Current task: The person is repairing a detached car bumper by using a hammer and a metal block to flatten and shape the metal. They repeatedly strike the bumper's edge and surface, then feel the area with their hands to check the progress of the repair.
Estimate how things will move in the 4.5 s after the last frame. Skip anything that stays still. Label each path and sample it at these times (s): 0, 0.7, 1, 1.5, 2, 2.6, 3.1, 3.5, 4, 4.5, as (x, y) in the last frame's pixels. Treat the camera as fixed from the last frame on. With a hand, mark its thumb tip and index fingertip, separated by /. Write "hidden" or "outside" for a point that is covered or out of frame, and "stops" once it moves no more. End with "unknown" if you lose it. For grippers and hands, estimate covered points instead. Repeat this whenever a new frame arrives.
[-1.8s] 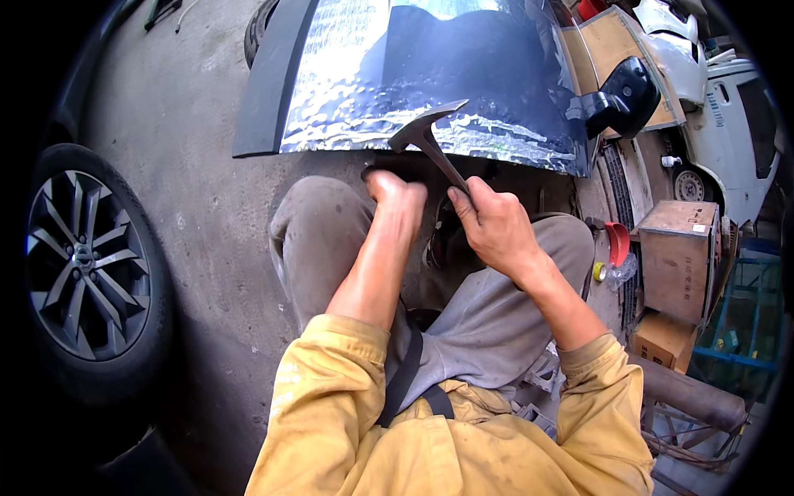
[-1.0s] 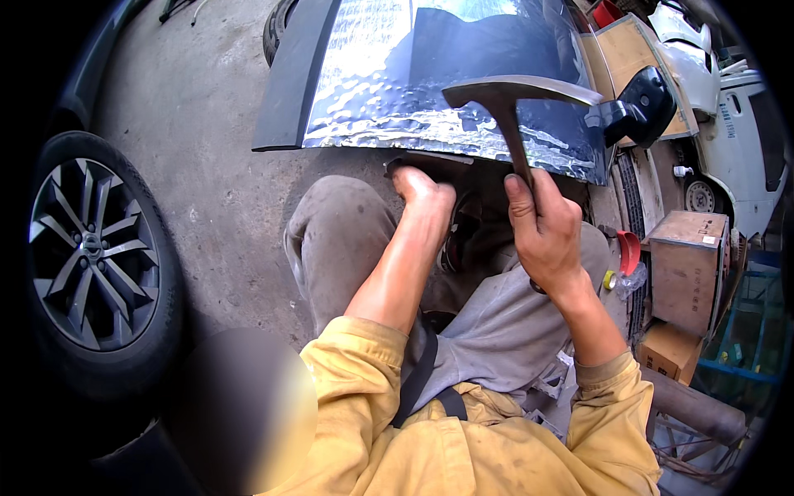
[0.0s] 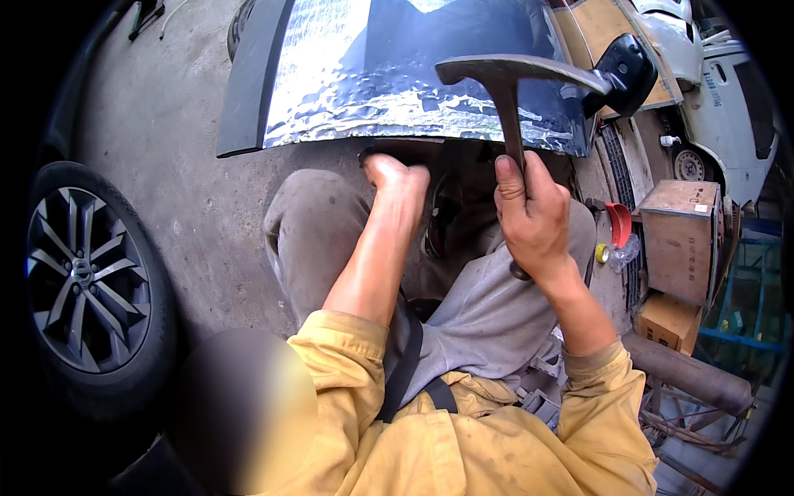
metal body hammer: (512, 139) (463, 150) (512, 156) (487, 149) (467, 166) (474, 180) (470, 172) (492, 160) (499, 176) (498, 171)
flat metal dolly block: (403, 151) (403, 155) (410, 153) (405, 154) (399, 159) (385, 170) (357, 174) (361, 174) stops
left hand: (374, 139)/(387, 114) (376, 145)/(389, 123) (377, 140)/(391, 117) (380, 137)/(392, 116) (377, 139)/(391, 120) (358, 157)/(374, 139) (331, 158)/(346, 138) (335, 156)/(351, 135) (343, 157)/(363, 137) (339, 157)/(358, 138)
right hand: (494, 167)/(506, 188) (475, 177)/(489, 191) (498, 184)/(508, 198) (491, 179)/(503, 194) (479, 189)/(495, 201) (480, 212)/(485, 225) (478, 192)/(484, 203) (490, 189)/(491, 203) (493, 199)/(491, 211) (492, 197)/(494, 208)

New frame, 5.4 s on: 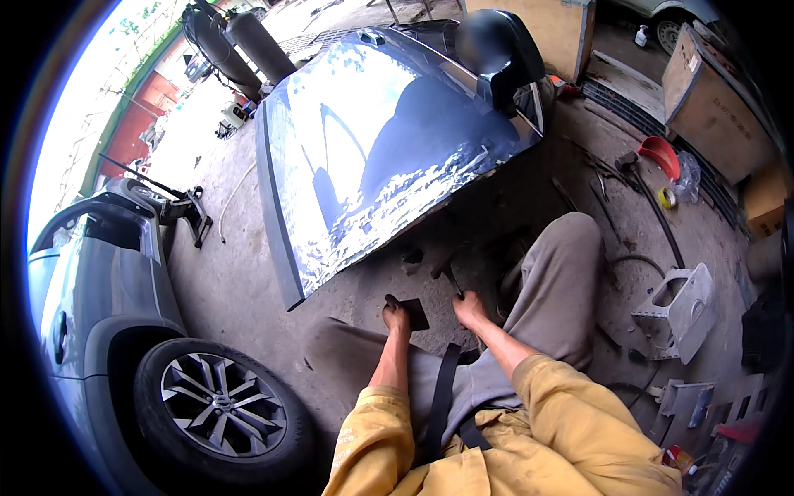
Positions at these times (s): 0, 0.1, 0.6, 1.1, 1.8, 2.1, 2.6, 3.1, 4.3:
metal body hammer: (453, 283) (448, 292) (461, 294) (481, 299) (477, 300) (478, 296) (471, 292) hidden hidden
flat metal dolly block: (413, 315) (414, 329) (445, 334) stops
left hand: (391, 290)/(404, 307) (395, 303)/(403, 322) (389, 251)/(388, 252) (368, 169)/(346, 160) (423, 213)/(399, 192) (414, 200)/(390, 181) (415, 209)/(395, 186) (416, 213)/(395, 188) (416, 219)/(396, 190)
right hand: (455, 296)/(461, 303) (449, 307)/(455, 310) (454, 309)/(465, 306) (471, 310)/(480, 305) (471, 314)/(478, 306) (473, 314)/(478, 306) (461, 295)/(466, 294) (432, 206)/(428, 219) (430, 211)/(427, 208)

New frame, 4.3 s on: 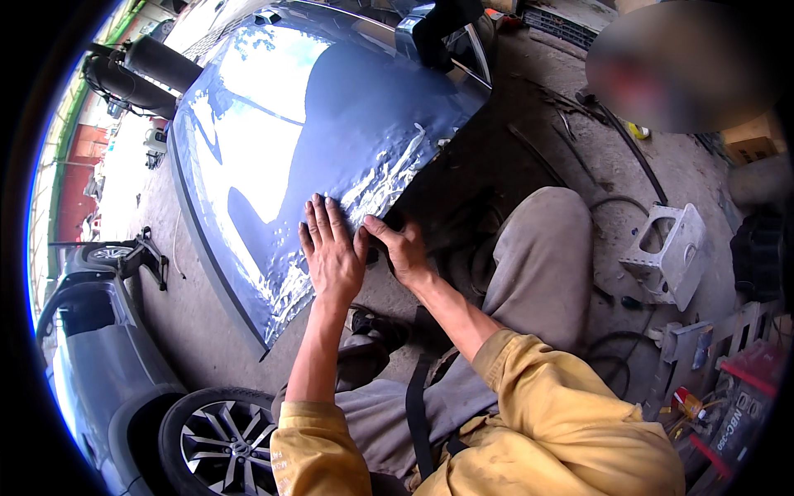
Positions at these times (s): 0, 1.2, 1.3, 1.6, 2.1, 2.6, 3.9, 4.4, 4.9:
left hand: (358, 228)/(326, 199) (351, 212)/(324, 186) (357, 214)/(328, 187) (381, 261)/(348, 232) (347, 229)/(313, 208) (395, 264)/(351, 232) (298, 286)/(308, 269) (306, 276)/(308, 266) (310, 272)/(316, 261)
right hand: (371, 219)/(368, 212) (369, 217)/(366, 203) (371, 214)/(367, 202) (377, 215)/(375, 195) (385, 208)/(382, 188) (394, 204)/(387, 196) (342, 239)/(342, 233) stops

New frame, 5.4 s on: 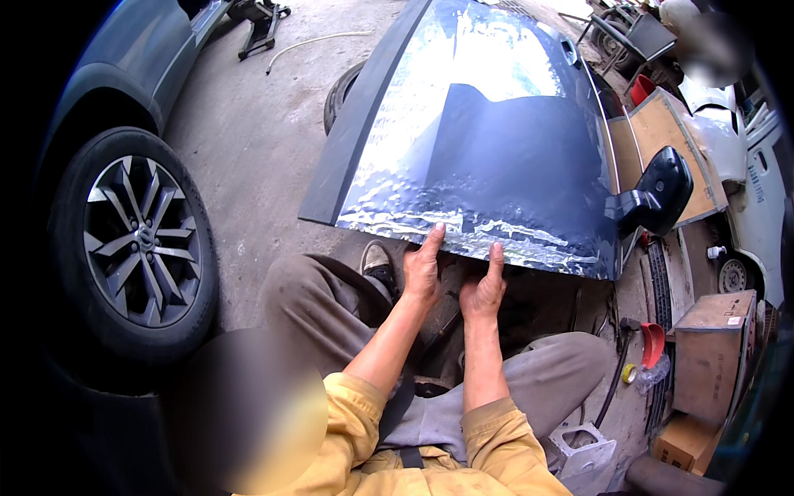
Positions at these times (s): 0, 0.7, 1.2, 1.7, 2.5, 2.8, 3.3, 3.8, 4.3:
left hand: (443, 227)/(442, 220) (432, 229)/(429, 218) (431, 233)/(434, 223) (434, 225)/(444, 221) (397, 196)/(418, 205) (402, 208)/(426, 212) (422, 225)/(433, 231) (431, 237)/(441, 235) (426, 233)/(402, 191)
right hand: (498, 247)/(491, 234) (490, 247)/(485, 237) (485, 245)/(478, 237) (491, 274)/(487, 270) (460, 294)/(457, 295) (457, 298)/(453, 299) (455, 301)/(451, 304) (445, 306)/(443, 312) (436, 302)/(434, 304)

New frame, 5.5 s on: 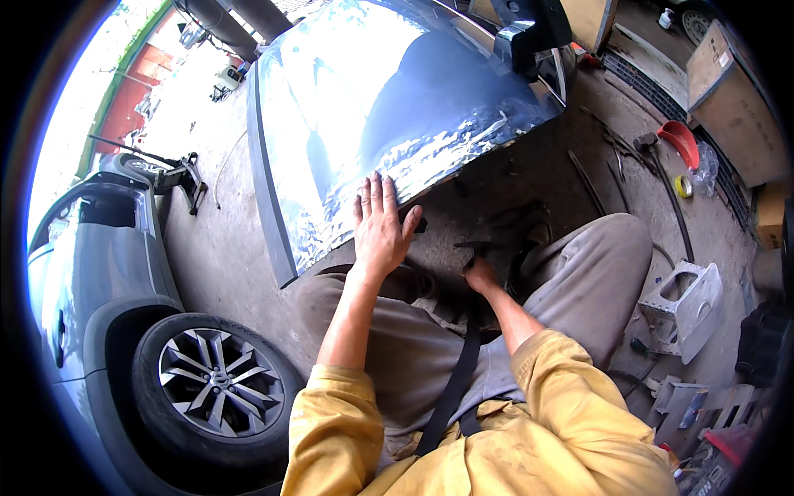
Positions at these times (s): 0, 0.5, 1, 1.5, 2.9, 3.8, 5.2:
left hand: (418, 207)/(384, 177) (425, 165)/(411, 139) (421, 170)/(409, 142) (412, 168)/(404, 142) (494, 121)/(492, 103) (487, 115)/(492, 105) (420, 197)/(409, 160)
right hand: (462, 268)/(471, 263) (438, 173)/(431, 165) (432, 177)/(432, 166) (430, 175)/(429, 167) (407, 193)/(418, 178) (485, 159)/(488, 154) (476, 265)/(478, 259)

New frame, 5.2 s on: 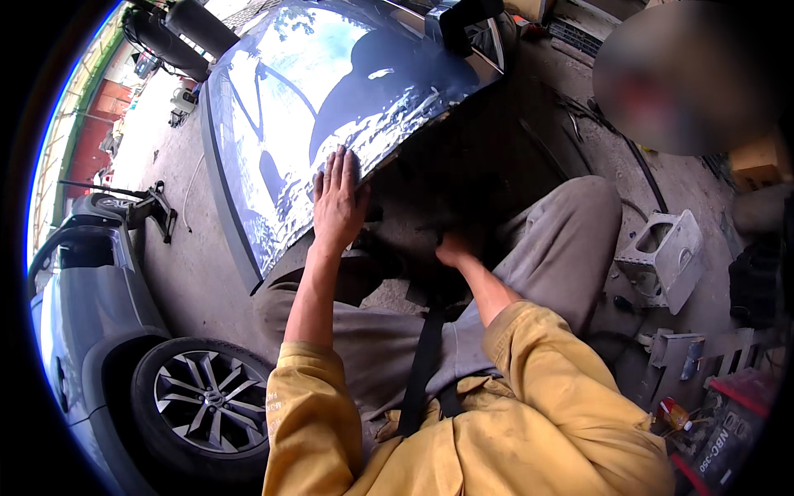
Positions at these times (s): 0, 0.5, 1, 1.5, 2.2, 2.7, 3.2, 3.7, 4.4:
metal body hammer: (442, 241) (419, 250) (444, 245) (442, 269) (423, 212) (436, 215) hidden hidden hidden
flat metal dolly block: (419, 293) (419, 293) (419, 293) (419, 293) (319, 251) (390, 192) (353, 198) stops
left hand: (365, 188)/(348, 154) (363, 251)/(357, 237) (277, 243)/(290, 229) (271, 267)/(281, 255) (335, 242)/(347, 232) (449, 188)/(448, 191) (377, 164)/(385, 150) (374, 173)/(375, 154) (377, 174)/(372, 155)
right hand: (438, 248)/(441, 242) (407, 264)/(411, 262) (428, 259)/(430, 257) (466, 220)/(471, 219) (429, 216)/(429, 204) (446, 221)/(445, 206) (446, 186)/(443, 162) (431, 177)/(428, 159) (426, 186)/(432, 175)

